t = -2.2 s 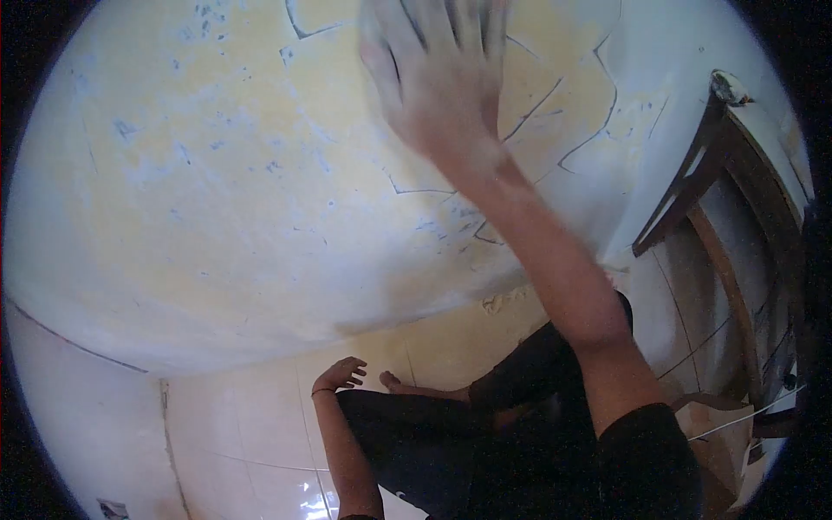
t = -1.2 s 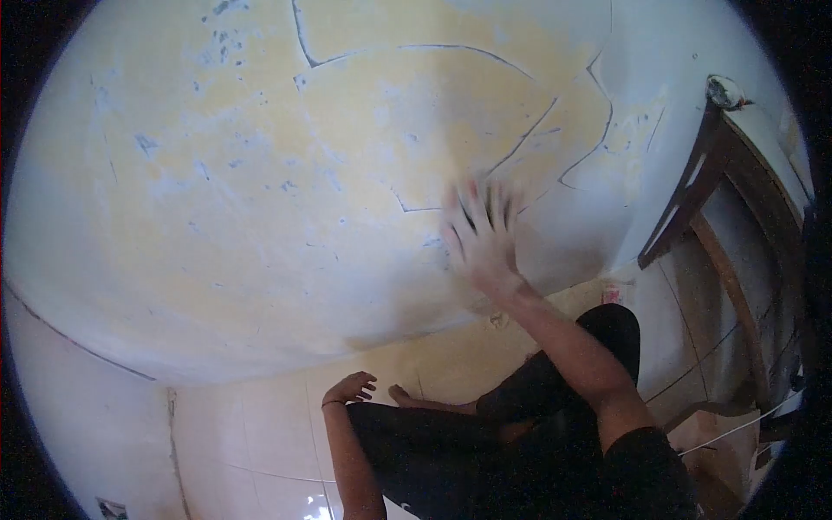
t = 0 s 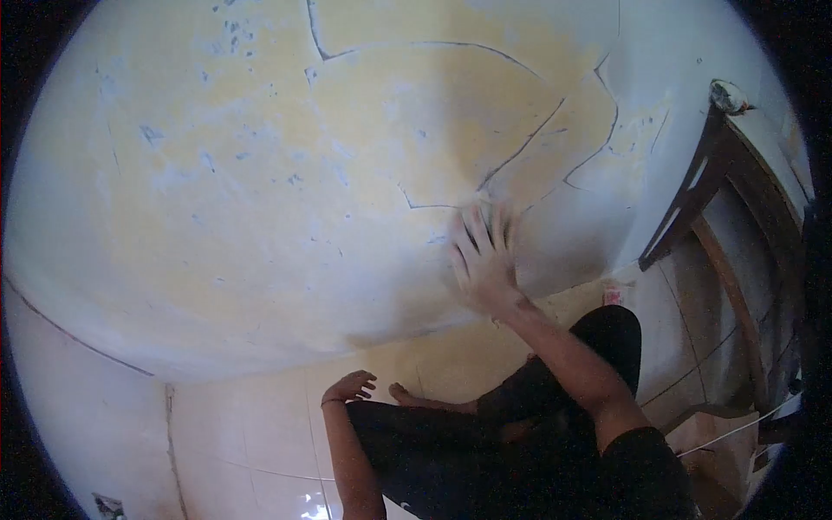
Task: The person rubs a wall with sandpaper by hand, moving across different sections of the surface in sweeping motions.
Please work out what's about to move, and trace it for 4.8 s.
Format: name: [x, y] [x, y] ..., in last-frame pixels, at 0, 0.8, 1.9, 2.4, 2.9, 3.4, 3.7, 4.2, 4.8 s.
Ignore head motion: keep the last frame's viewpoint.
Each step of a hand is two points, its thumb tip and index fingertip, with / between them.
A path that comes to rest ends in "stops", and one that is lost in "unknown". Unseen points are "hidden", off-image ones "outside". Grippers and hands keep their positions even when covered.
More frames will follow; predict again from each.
folded sandpaper sheet: [484, 226] [428, 69] [500, 183] [495, 246] [500, 253] [501, 199] [496, 160] [500, 211] [488, 207]
right hand: [449, 247]/[451, 212] [380, 120]/[382, 54] [462, 205]/[471, 164] [459, 257]/[460, 227] [461, 254]/[463, 226] [460, 224]/[464, 187] [447, 194]/[459, 144] [448, 240]/[474, 193] [436, 237]/[460, 188]

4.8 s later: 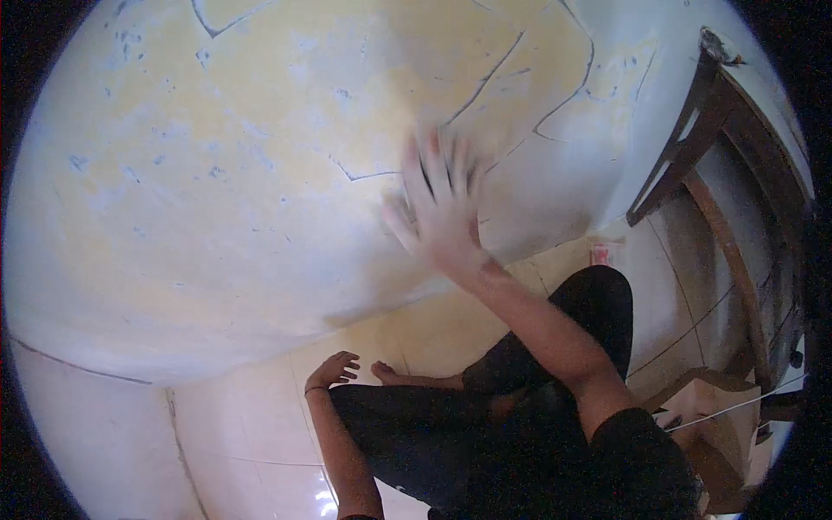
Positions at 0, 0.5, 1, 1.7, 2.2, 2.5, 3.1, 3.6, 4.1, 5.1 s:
folded sandpaper sheet: [445, 169] [464, 220] [456, 230] [450, 231] [441, 226] [372, 79] [368, 89] [427, 227] [416, 222] [302, 51]
right hand: [387, 209]/[409, 150] [416, 238]/[432, 193] [409, 244]/[414, 207] [409, 252]/[415, 211] [397, 247]/[402, 208] [298, 135]/[311, 54] [307, 148]/[319, 68] [385, 256]/[394, 215] [375, 237]/[377, 196] [237, 85]/outside

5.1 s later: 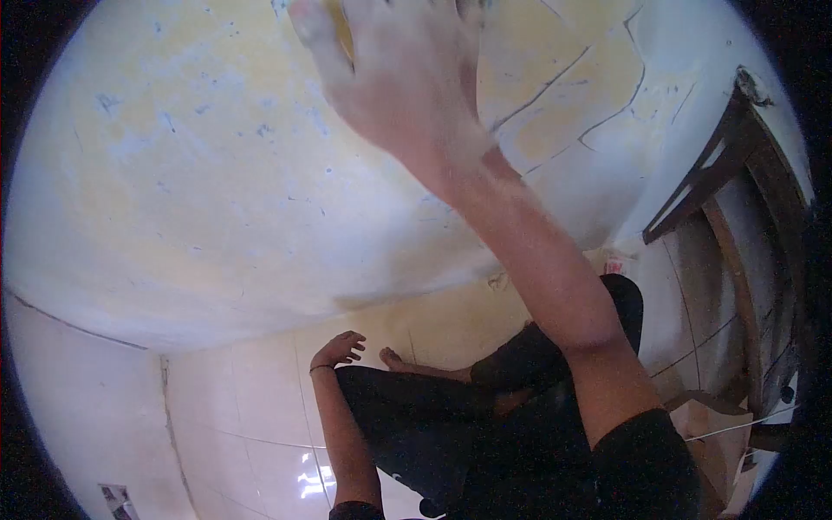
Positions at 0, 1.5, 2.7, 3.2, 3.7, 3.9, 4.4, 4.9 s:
folded sandpaper sheet: [397, 19] [456, 184] [449, 99] [403, 45] [451, 126] [450, 121] [447, 106] [472, 223]
right hand: [320, 38]/outside [413, 206]/[420, 163] [391, 147]/[404, 89] [341, 50]/outside [389, 165]/[405, 106] [341, 34]/outside [379, 149]/[404, 79] [430, 242]/[448, 201]

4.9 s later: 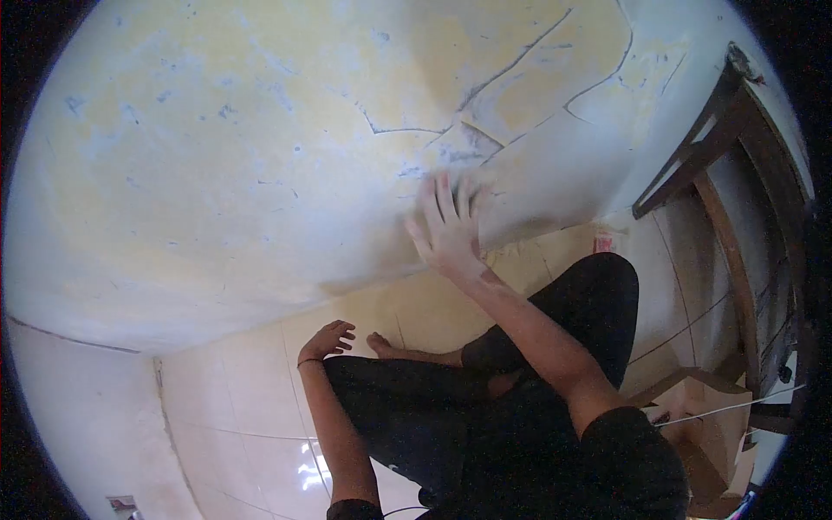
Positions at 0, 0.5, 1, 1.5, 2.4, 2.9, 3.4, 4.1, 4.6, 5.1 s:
folded sandpaper sheet: [454, 199] [458, 223] [456, 213] [428, 55] [467, 195] [480, 208] [487, 200] [483, 132] [462, 164] outside
right hand: [410, 222]/[427, 177] [417, 238]/[426, 201] [414, 220]/[421, 185] [361, 109]/[383, 40] [421, 216]/[438, 173] [437, 220]/[450, 182] [442, 212]/[456, 172] [427, 175]/[448, 127] [421, 195]/[441, 149] [329, 61]/outside

